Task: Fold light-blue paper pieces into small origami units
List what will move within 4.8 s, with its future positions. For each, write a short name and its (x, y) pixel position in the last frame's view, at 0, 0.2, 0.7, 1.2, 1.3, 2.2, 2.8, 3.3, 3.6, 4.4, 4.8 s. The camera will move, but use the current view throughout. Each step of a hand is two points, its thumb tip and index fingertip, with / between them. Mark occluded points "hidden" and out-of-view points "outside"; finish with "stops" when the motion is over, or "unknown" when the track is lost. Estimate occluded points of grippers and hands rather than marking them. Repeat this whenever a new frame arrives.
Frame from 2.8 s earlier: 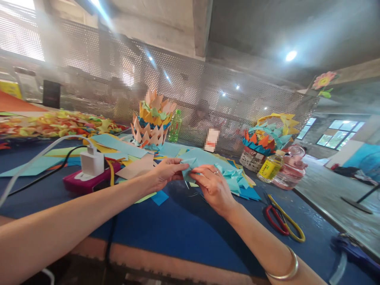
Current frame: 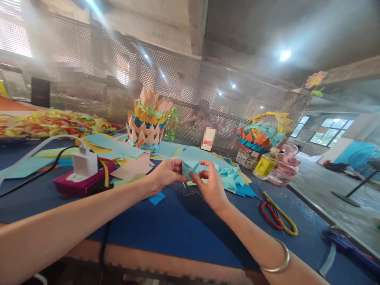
light-blue origami paper: (191, 168) (191, 168) (190, 168) (190, 169) (190, 169) (193, 166) (190, 169) (189, 172) (192, 167) (201, 162) (200, 165)
left hand: (190, 181)/(192, 170) (191, 182)/(192, 173) (191, 181)/(191, 175) (191, 182)/(190, 174) (191, 182)/(190, 173) (189, 173)/(186, 174) (189, 164)/(187, 168) (192, 166)/(187, 171) (191, 172)/(186, 172) (202, 165)/(197, 165) (197, 168)/(194, 168)
right hand: (193, 174)/(200, 163) (194, 174)/(200, 163) (194, 174)/(200, 162) (191, 177)/(199, 163) (191, 177)/(198, 164) (193, 174)/(200, 163) (192, 178)/(195, 162) (192, 176)/(192, 173) (194, 174)/(195, 165) (204, 169)/(203, 163) (201, 170)/(200, 169)

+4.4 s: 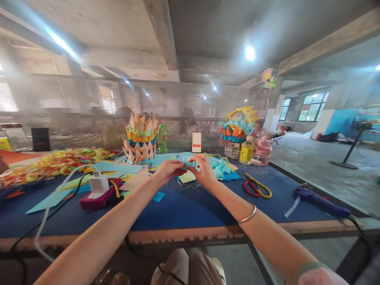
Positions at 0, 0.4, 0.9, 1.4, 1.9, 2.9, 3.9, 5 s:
left hand: (187, 164)/(184, 165) (184, 167)/(182, 168) (186, 168)/(185, 169) (187, 169)/(186, 171) (190, 171)/(187, 174) (187, 169)/(185, 169) stops

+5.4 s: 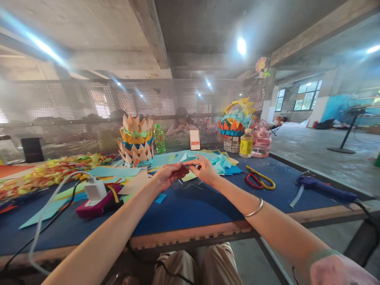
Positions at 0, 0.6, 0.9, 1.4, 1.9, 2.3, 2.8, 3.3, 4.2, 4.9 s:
right hand: (190, 167)/(184, 164) (194, 162)/(194, 161) (189, 160)/(194, 156) (188, 166)/(192, 166) (189, 164)/(193, 167) (191, 163)/(196, 149) (190, 164)/(185, 163) (190, 165)/(185, 165) (189, 166)/(183, 165) (184, 167)/(190, 171)

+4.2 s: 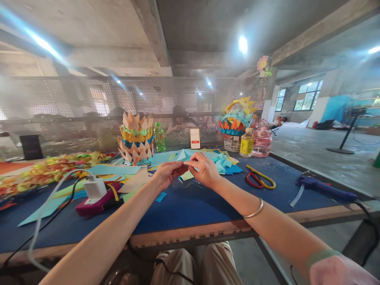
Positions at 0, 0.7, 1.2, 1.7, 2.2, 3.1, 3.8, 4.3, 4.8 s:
right hand: (190, 165)/(183, 164) (185, 166)/(190, 170) (186, 166)/(188, 166) (189, 164)/(191, 156) (190, 165)/(191, 156) (192, 161)/(195, 154) (189, 166)/(188, 167) (188, 167)/(187, 165) (189, 165)/(184, 164)

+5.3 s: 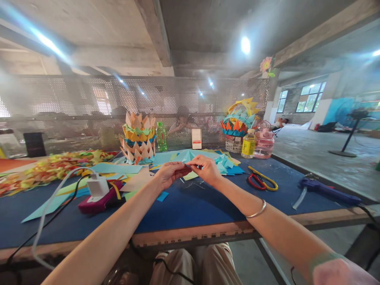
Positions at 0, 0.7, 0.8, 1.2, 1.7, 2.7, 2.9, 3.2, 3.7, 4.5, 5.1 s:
right hand: (192, 166)/(185, 165) (193, 166)/(186, 165) (192, 166)/(186, 165) (195, 161)/(196, 156) unknown

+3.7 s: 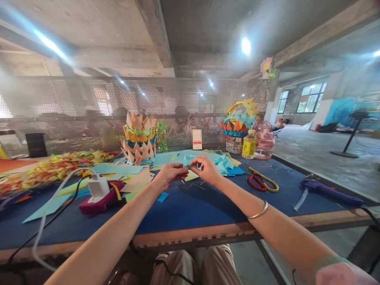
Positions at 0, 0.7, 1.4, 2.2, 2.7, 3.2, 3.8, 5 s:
left hand: (191, 169)/(187, 170) (188, 166)/(188, 168) (186, 166)/(186, 167) (184, 164)/(185, 164) (185, 162)/(184, 165) (188, 162)/(187, 165) (189, 167)/(186, 170) (190, 164)/(185, 167)

